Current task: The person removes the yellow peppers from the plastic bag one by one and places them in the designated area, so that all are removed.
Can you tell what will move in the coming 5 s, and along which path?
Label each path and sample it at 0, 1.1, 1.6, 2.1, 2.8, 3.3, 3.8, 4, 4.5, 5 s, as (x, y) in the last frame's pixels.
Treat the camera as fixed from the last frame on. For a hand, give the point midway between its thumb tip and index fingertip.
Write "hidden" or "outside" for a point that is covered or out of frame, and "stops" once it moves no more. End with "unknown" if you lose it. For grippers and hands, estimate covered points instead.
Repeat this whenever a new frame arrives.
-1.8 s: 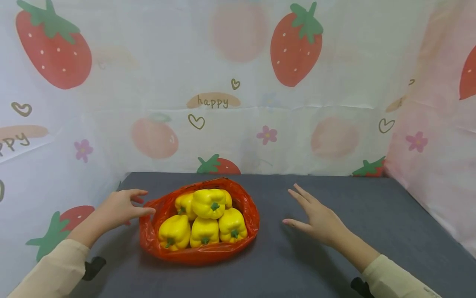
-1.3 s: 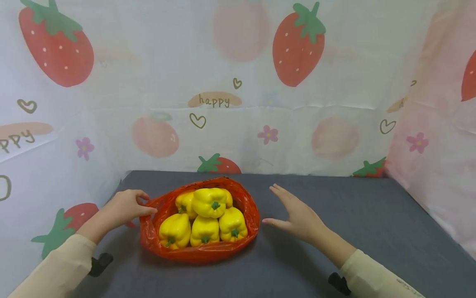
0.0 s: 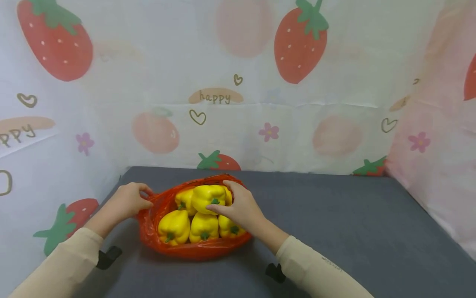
yellow bell pepper: (208, 199) (208, 200) (215, 199) (235, 197) (260, 197) (274, 198) (288, 197) (291, 196) (294, 193) (295, 190)
right hand: (214, 190) (212, 190) (220, 189) (240, 190) (263, 191) (275, 192) (289, 191) (291, 190) (294, 188) (294, 185)

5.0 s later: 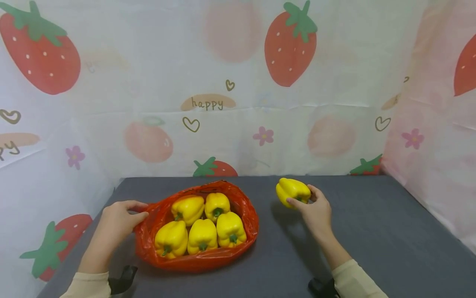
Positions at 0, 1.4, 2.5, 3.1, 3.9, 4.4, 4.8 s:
right hand: (292, 188) (291, 192) (291, 195) (286, 202) (290, 196) (274, 194) (252, 197)

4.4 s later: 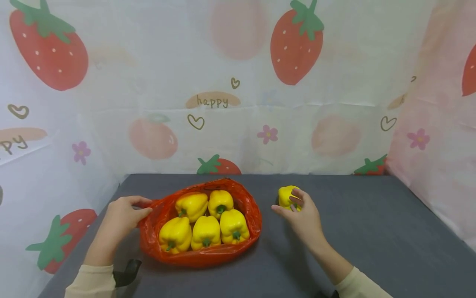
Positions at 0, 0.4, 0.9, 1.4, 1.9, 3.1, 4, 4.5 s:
right hand: (278, 193) (255, 195) (240, 197) (235, 204) (231, 210) (232, 214) (232, 212) (235, 207)

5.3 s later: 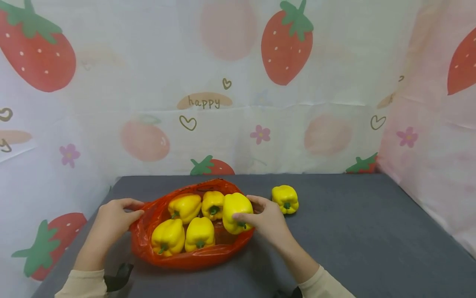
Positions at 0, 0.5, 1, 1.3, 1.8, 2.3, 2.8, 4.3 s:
yellow bell pepper: (238, 214) (254, 209) (271, 205) (282, 204) (299, 202) (312, 198) (320, 195) (324, 195)
right hand: (237, 199) (253, 194) (268, 193) (279, 191) (296, 190) (308, 186) (316, 184) (319, 184)

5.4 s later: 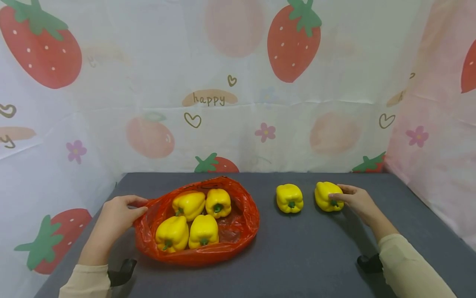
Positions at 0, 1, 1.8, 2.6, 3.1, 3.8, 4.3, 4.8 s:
right hand: (323, 186) (301, 179) (237, 201) (212, 217) (209, 220) (208, 221) (208, 221) (212, 214)

